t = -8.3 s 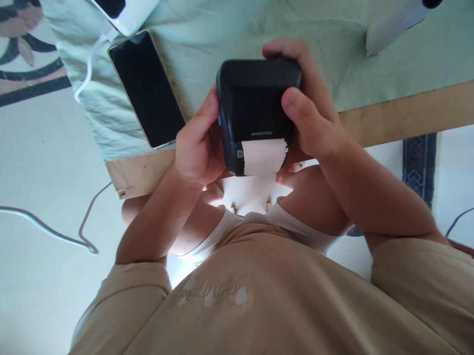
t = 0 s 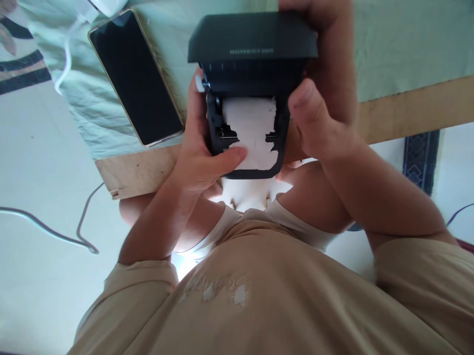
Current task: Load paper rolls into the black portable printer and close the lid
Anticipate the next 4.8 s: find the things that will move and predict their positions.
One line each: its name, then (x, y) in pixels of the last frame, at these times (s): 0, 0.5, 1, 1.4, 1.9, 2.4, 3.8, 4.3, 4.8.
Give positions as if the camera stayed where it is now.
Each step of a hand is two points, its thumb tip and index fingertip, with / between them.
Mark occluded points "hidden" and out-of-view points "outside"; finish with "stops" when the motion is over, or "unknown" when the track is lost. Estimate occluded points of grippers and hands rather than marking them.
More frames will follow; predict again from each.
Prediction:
black portable printer: (250, 104) (245, 112) (240, 115) (243, 113) (244, 113) (244, 104) (245, 105) (245, 96) (244, 97)
thin paper roll with torn end: (249, 118) hidden hidden hidden hidden hidden hidden (248, 120) (247, 101)
right hand: (282, 101)/(263, 5) (291, 142)/(242, 67) (264, 161)/(240, 67) (263, 143)/(249, 47) (271, 145)/(253, 40) (262, 125)/(265, 30) unknown

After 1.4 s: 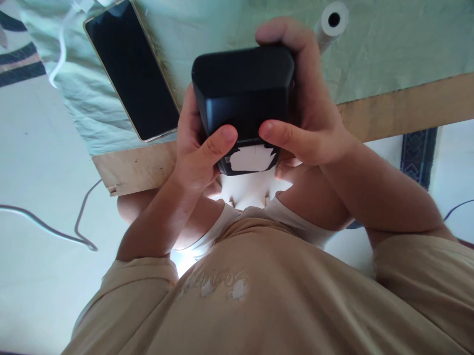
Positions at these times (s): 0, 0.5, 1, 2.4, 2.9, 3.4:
black portable printer: (244, 106) (245, 106) (245, 97) (246, 99) (245, 89) (244, 91)
thin paper roll with torn end: hidden hidden hidden hidden (249, 115) (248, 95)
left hand: (229, 122)/(220, 77) (220, 106)/(226, 79) unknown
right hand: (264, 137)/(251, 38) (273, 139)/(255, 30) (264, 118)/(267, 20) unknown

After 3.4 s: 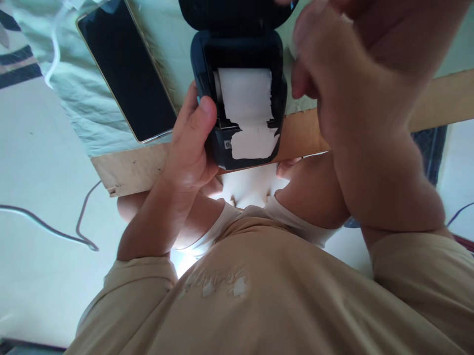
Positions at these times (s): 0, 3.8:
left hand: (213, 81)/(224, 75) (225, 87)/(226, 85)

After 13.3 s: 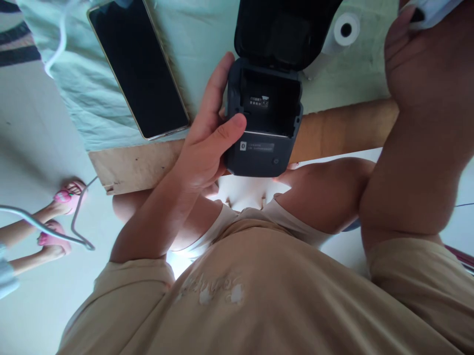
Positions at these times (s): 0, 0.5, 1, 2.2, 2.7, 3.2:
black portable printer: (265, 104) (262, 102) (261, 102) (261, 95) (255, 94) (251, 92)
thin paper roll with torn end: hidden (294, 97) (280, 96) (260, 104) (256, 100) (253, 103)
left hand: (247, 111)/(237, 61) (249, 120)/(231, 54) (228, 69)/(224, 36) (238, 106)/(223, 52) (255, 138)/(225, 53) (258, 137)/(225, 48)

